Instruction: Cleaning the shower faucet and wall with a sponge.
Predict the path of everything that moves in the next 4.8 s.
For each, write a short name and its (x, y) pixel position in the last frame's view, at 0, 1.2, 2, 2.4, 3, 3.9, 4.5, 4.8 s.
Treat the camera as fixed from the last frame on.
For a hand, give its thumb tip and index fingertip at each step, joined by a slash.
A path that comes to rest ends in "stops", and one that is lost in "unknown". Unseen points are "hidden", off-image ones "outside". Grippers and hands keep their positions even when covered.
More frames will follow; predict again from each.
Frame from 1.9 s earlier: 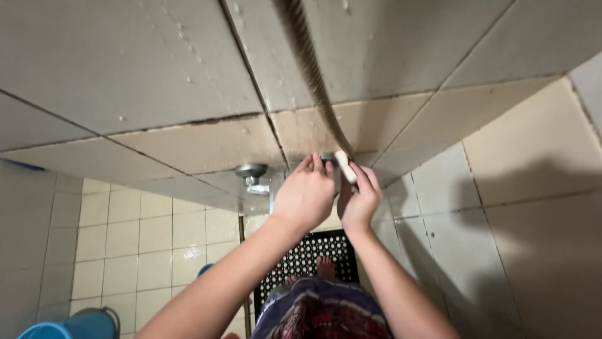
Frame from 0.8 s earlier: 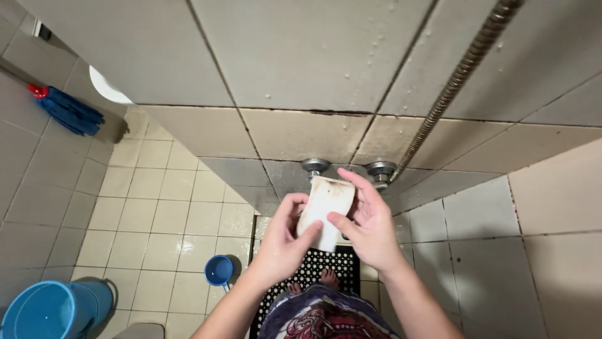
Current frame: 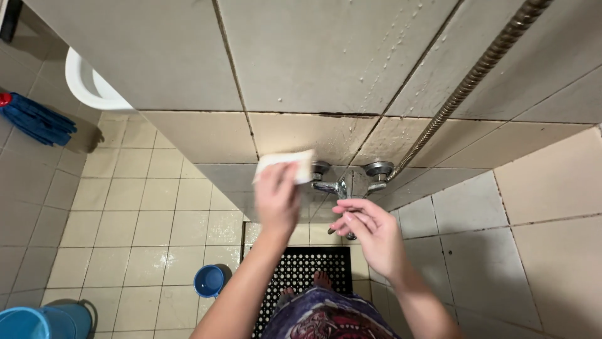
white sponge: (285, 167) (296, 182) (294, 184) (312, 166) (319, 199) (301, 207) (322, 236) (321, 243)
left hand: (293, 181)/(289, 163) (292, 195)/(297, 178) (284, 193)/(291, 174) (309, 176)/(309, 158) (316, 183)/(323, 179) (296, 199)/(301, 194) (306, 206)/(316, 184) (312, 176)/(339, 168)
right hand: (348, 216)/(339, 204) (372, 227)/(358, 219) (368, 241)/(355, 237) (353, 244)/(343, 244) (347, 258)/(339, 259) (351, 264)/(344, 263) (320, 242)/(317, 242) (321, 248)/(320, 231)

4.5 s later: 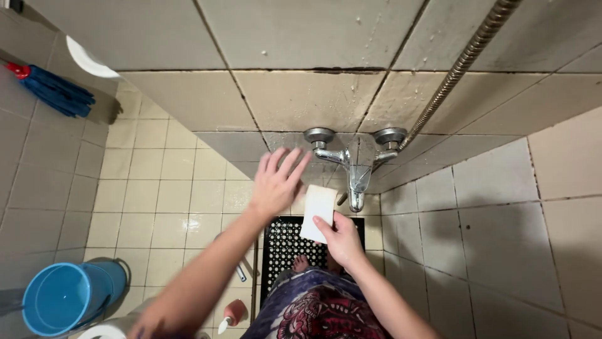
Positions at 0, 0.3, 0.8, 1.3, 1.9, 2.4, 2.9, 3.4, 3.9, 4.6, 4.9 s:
white sponge: (318, 213) (317, 220) (305, 187) (302, 149) (277, 149) (288, 148) (290, 151) (299, 151) (290, 148) (287, 144) (279, 142)
left hand: (299, 181)/(310, 158) (306, 148)/(334, 140) (300, 155)/(294, 136) (308, 151)/(322, 146) (315, 152)/(325, 145) (312, 151)/(318, 145) (301, 142)/(321, 135) (304, 143)/(325, 136) (296, 140)/(317, 139) (315, 154)/(319, 150) (304, 146)/(296, 140)
right hand: (315, 220)/(313, 219) (316, 226)/(316, 208) (300, 205)/(313, 179) (294, 159)/(290, 149) (293, 160)/(294, 155) (305, 156)/(306, 151) (307, 158)/(307, 152) (319, 158)/(319, 151) (307, 159)/(306, 151) (299, 156)/(300, 145) (296, 151)/(295, 144)

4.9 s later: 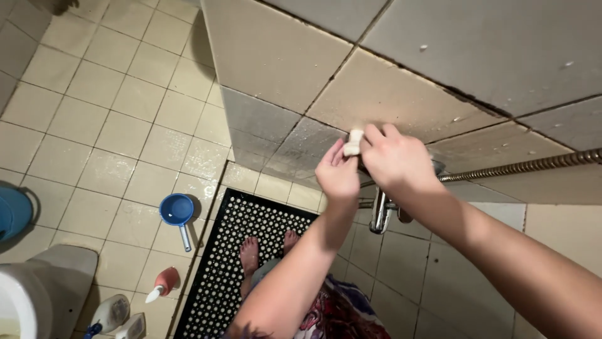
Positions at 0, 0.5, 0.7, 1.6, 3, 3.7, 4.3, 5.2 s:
white sponge: (354, 142) (340, 142) (340, 144) (338, 132) (348, 140) (329, 141) (383, 134) (382, 132)
left hand: (354, 148)/(345, 138) (338, 147)/(329, 131) (340, 146)/(326, 131) (351, 143)/(360, 143) (346, 143)/(332, 138) (332, 143)/(332, 133) (352, 142)/(340, 139) (364, 135)/(353, 136)
right hand: (371, 159)/(372, 151) (356, 158)/(360, 152) (358, 157)/(359, 150) (356, 142)/(354, 133) (363, 144)/(366, 142) (346, 142)/(349, 137) (394, 147)/(398, 135) (387, 145)/(394, 133)

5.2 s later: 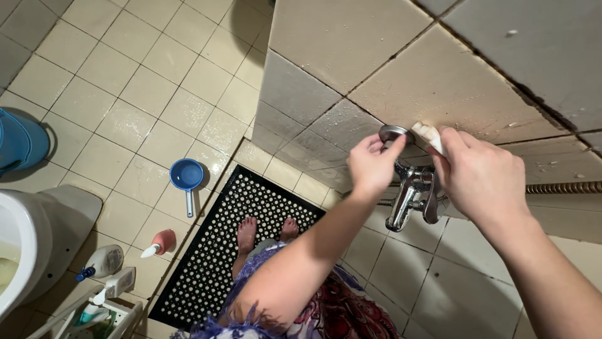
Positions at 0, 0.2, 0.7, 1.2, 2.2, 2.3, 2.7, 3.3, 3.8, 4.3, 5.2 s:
white sponge: (428, 137) (416, 135) (378, 134) (360, 131) (361, 137) (379, 141) (406, 141) (493, 199) (463, 221) (464, 237) (428, 225)
left hand: (402, 137)/(387, 136) (405, 144)/(382, 128) (381, 139)/(380, 131) (385, 143)/(377, 133) (380, 144)/(379, 146) (383, 144)/(381, 141) (393, 146)/(384, 140) (399, 133)/(401, 148) (396, 133)/(396, 143) (393, 134)/(389, 145) (409, 207)/(417, 205)
right hand: (431, 151)/(440, 140) (426, 150)/(431, 140) (400, 145)/(402, 140) (379, 139)/(381, 133) (377, 140)/(383, 139) (395, 144)/(402, 143) (421, 155)/(421, 157) (495, 192)/(496, 178) (468, 214)/(468, 201) (469, 230)/(468, 216) (444, 232)/(436, 218)

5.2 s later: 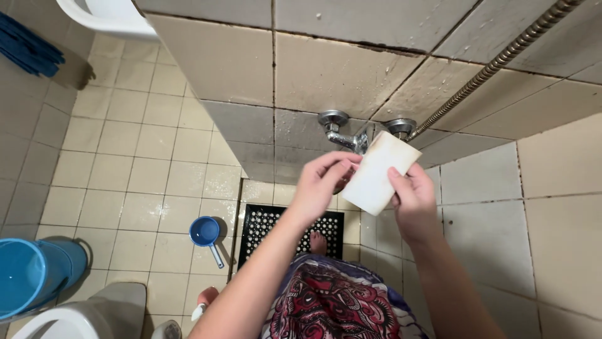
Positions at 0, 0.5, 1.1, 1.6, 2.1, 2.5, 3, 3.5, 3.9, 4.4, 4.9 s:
white sponge: (380, 172) (407, 189) (447, 136) (436, 167) (469, 165) (450, 150) (427, 185) (425, 186) (447, 126) (426, 122) (432, 127)
metal shower hose: (487, 72) (487, 72) (487, 72) (487, 72) (487, 72) (551, 71) (433, 72) (482, 68) stops
left hand: (347, 164)/(356, 160) (376, 188)/(375, 181) (419, 197)/(417, 174) (429, 168)/(430, 138) (434, 164)/(431, 130) (462, 150)/(457, 133) (360, 153)/(355, 141) (423, 192)/(414, 188) (415, 146)/(416, 141) (407, 132)/(406, 126) (410, 133)/(403, 126)
right hand: (393, 172)/(385, 163) (408, 190)/(410, 177) (445, 150)/(451, 126) (441, 162)/(431, 152) (471, 159)/(475, 144) (443, 148)/(437, 139) (421, 176)/(414, 168) (434, 183)/(420, 175) (456, 133)/(459, 115) (444, 134)/(434, 120) (448, 136)/(439, 122)

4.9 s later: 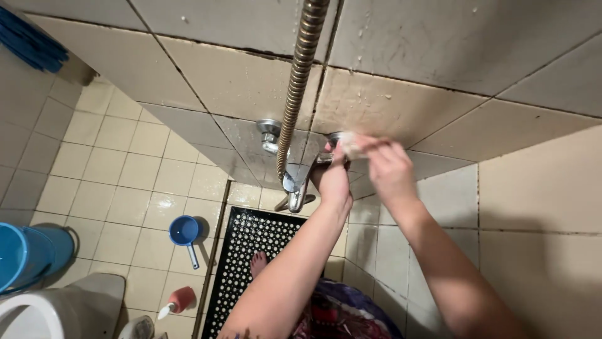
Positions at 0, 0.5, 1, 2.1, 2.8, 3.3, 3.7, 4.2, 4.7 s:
white sponge: (351, 144) (418, 195) (351, 132) (352, 144) (339, 144) (343, 146) (345, 142) (347, 155) (341, 154)
left hand: (340, 149)/(336, 141) (340, 144)/(333, 144) (341, 143)/(339, 143) (327, 140)/(342, 143) (348, 149)/(343, 144) (338, 145)/(340, 146) (346, 148)/(343, 141) (328, 157)/(336, 154) (330, 161)/(334, 158)
right hand: (369, 155)/(355, 140) (427, 188)/(406, 174) (367, 145)/(362, 131) (368, 155)/(356, 138) (360, 154)/(349, 140) (364, 156)/(352, 139) (366, 156)/(355, 140) (360, 165)/(353, 149) (356, 167)/(348, 152)

